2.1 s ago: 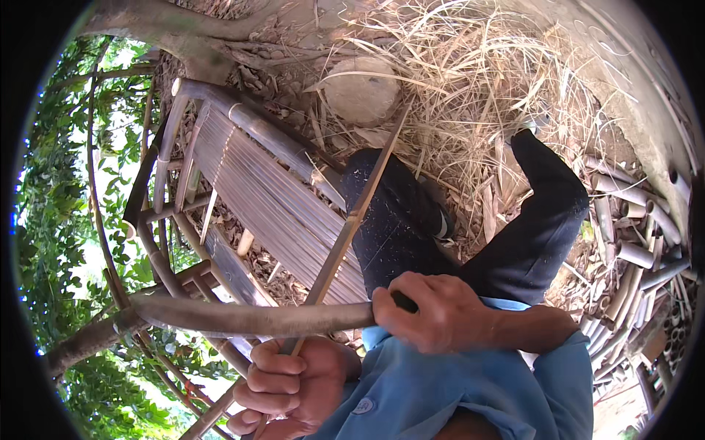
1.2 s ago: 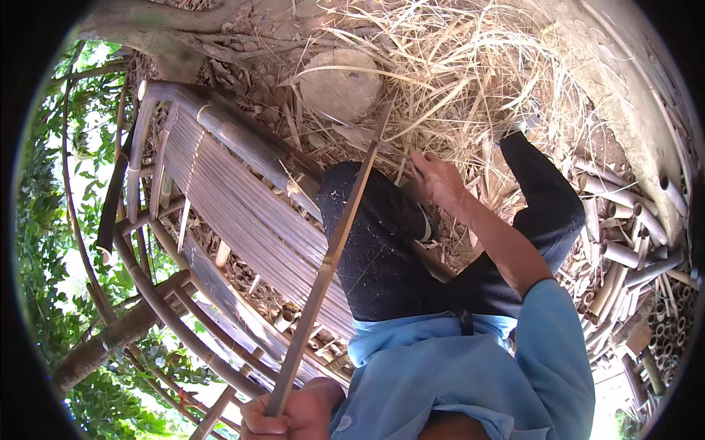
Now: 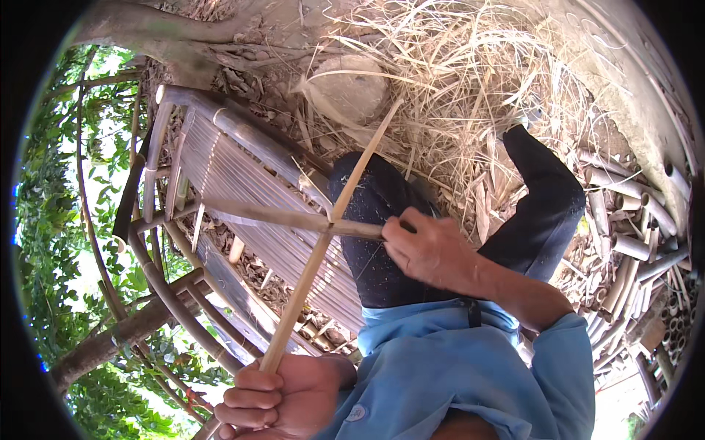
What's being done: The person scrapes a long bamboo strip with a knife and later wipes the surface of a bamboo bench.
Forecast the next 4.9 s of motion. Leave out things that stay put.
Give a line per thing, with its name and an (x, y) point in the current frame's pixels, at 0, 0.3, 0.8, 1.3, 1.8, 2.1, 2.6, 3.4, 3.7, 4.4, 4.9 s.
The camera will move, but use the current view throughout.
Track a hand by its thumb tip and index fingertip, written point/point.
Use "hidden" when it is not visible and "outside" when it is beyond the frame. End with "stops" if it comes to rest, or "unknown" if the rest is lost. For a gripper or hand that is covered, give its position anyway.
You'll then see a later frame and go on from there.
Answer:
long knife with dark handle: (314, 223) (349, 175) (422, 113) (312, 249) (335, 203) (407, 125) (405, 113) (337, 106) (357, 87) (382, 101) (379, 86)
long thin bamboo strip: (316, 258) (323, 241) (318, 216) (323, 259) (332, 243) (330, 213) (287, 157) (310, 140) (313, 153) (331, 141) (296, 138)
left hand: outside/(253, 430) outside/(249, 431) outside outside outside outside/(236, 407) (127, 322)/(162, 281) (130, 325)/(160, 249) (105, 305)/(152, 279) (132, 229)/(184, 212) (103, 261)/(152, 239)
right hand: (394, 244)/(390, 230) (407, 198)/(408, 187) (441, 131)/(443, 121) (391, 268)/(401, 262) (402, 220)/(408, 213) (425, 153)/(426, 144) (434, 139)/(438, 128) (385, 130)/(392, 125) (387, 115)/(389, 111) (397, 115)/(402, 115) (399, 112)/(404, 106)

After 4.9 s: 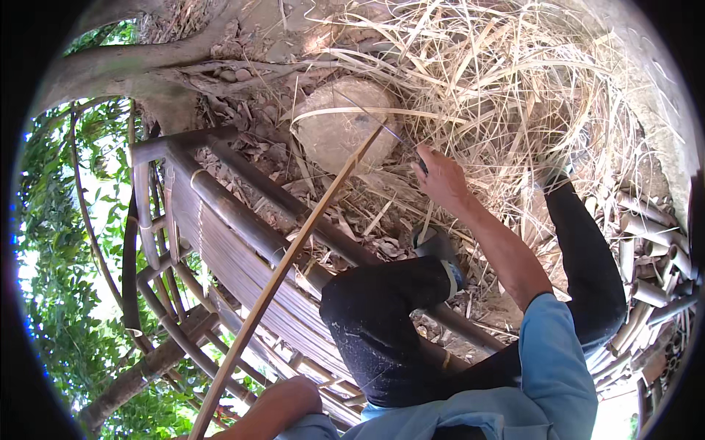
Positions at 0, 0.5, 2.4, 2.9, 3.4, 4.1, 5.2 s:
long knife with dark handle: (388, 128) (347, 158) (388, 119) (309, 211) (394, 120) (377, 132) (390, 187)
long thin bamboo strip: (275, 280) (286, 286) (295, 273) (288, 279) (290, 274) (281, 304) (111, 325)
left hand: outside outside outside outside outside outside (126, 383)/(114, 354)
right hand: (415, 165)/(421, 156) (387, 203)/(392, 197) (416, 151)/(418, 144) (371, 216)/(379, 211) (426, 153)/(427, 144) (406, 167)/(410, 159) (395, 278)/(422, 253)

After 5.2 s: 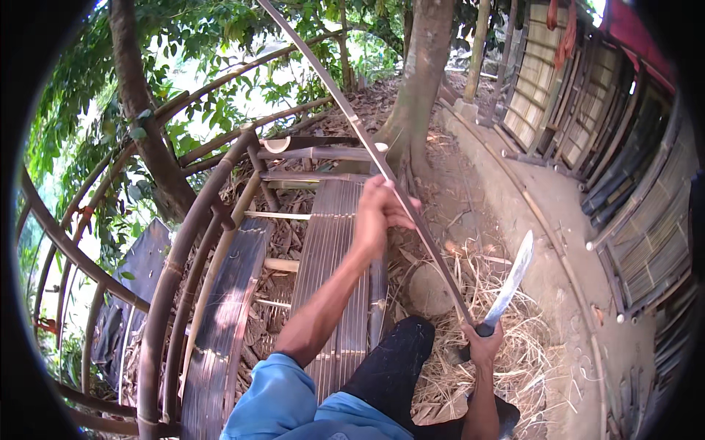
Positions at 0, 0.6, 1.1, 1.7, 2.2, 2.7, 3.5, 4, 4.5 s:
long knife with dark handle: (504, 295) (485, 295) (493, 283) (455, 277) (351, 282) (306, 287) (299, 279) (303, 285) (334, 297)
long thin bamboo strip: (382, 165) (336, 151) (338, 163) (190, 267) (276, 316) (284, 326) (268, 334) (264, 343) (271, 360)
left hand: (392, 182)/(393, 173) (344, 177)/(359, 178) (315, 106)/(349, 114) (223, 84)/(231, 100) (267, 369)/(270, 366) (294, 391)/(288, 387) (280, 376)/(277, 373) (278, 359)/(276, 362) (274, 372)/(263, 365)
right hand: (464, 325)/(481, 322) (457, 338)/(470, 331) (455, 317)/(471, 309) (429, 312)/(440, 297) (346, 313)/(357, 304) (292, 317)/(303, 309) (293, 296)/(302, 287) (332, 304)/(319, 284) (349, 317)/(347, 297)

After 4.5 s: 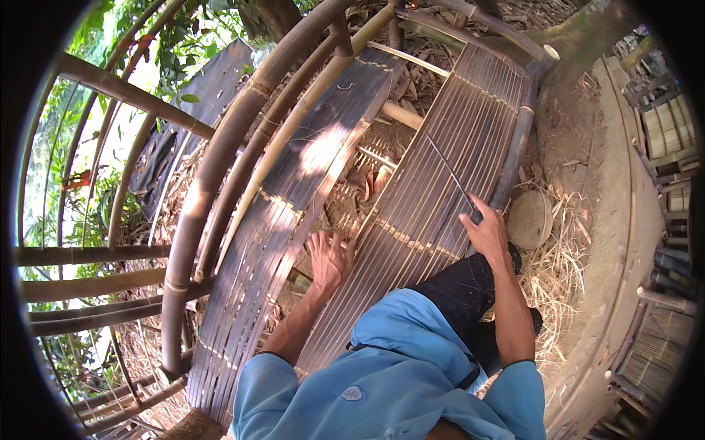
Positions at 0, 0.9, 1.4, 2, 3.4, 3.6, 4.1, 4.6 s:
long knife with dark handle: (458, 185) (521, 201) (587, 265) (600, 276) (596, 295) (600, 299) (583, 289) (543, 256)
long thin bamboo strip: (297, 242) (333, 227) (433, 221) (514, 216) (606, 361) (605, 354) (601, 345) (577, 271)
left hand: (350, 242)/(340, 230) (373, 164)/(370, 156) (490, 228)/(506, 206) (277, 99)/(306, 95) unknown
right hand: (464, 215)/(471, 192) (504, 231)/(501, 227) (570, 248)/(566, 245) (584, 270)/(584, 273) (556, 331)/(569, 335) (557, 338)/(571, 343) (547, 323)/(553, 329) (527, 275)/(530, 276)

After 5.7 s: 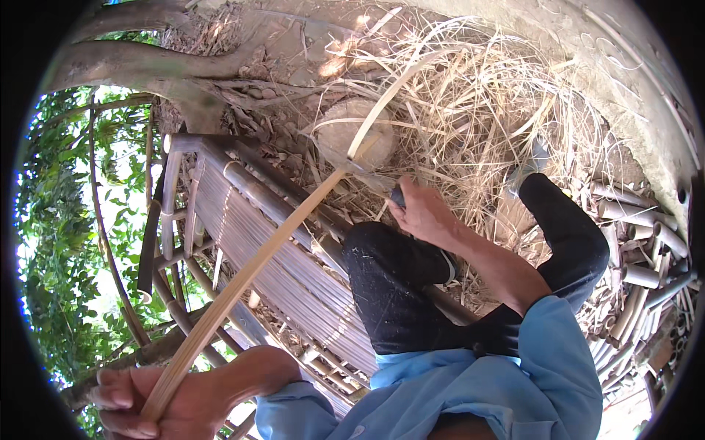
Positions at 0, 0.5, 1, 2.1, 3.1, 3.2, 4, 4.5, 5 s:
long knife with dark handle: (363, 174) (354, 155) (387, 143) (271, 243) (325, 186) (320, 196) (388, 149) (270, 227) (316, 217)
long thin bamboo strip: (245, 277) (286, 248) (303, 237) (246, 324) (260, 268) (262, 265) (227, 286) (250, 318) (271, 285)
right hand: (389, 206)/(401, 194) (389, 177)/(396, 170) (405, 161)/(413, 151) (348, 278)/(351, 266) (362, 207)/(364, 202) (363, 203)/(365, 199) (411, 184)/(414, 174) (347, 273)/(351, 260) (374, 228)/(372, 218)

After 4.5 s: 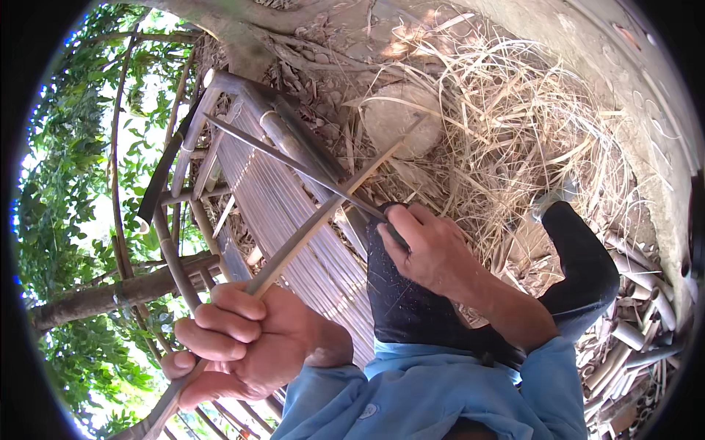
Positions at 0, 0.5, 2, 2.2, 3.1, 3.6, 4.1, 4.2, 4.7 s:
long knife with dark handle: (314, 176) (355, 184) (367, 172) (280, 246) (470, 140) (280, 262) (442, 132) (454, 144) (523, 87)
long thin bamboo strip: (278, 262) (300, 236) (266, 226) (288, 221) (307, 197) (307, 212) (330, 195) (330, 174) outside
left hand: (189, 409)/(193, 367) (174, 401)/(203, 374) (147, 346)/(143, 318) (157, 357)/(155, 334) (145, 338)/(158, 323) (169, 383)/(185, 346) (156, 388)/(187, 360) (123, 330)/(163, 308) (370, 39)/(369, 31)
right hand: (383, 244)/(390, 232) (410, 210)/(411, 199) (396, 216)/(395, 209) (376, 251)/(366, 237) (469, 176)/(469, 167) (385, 253)/(374, 237) (450, 177)/(451, 168) (467, 178)/(470, 167) (533, 136)/(541, 135)

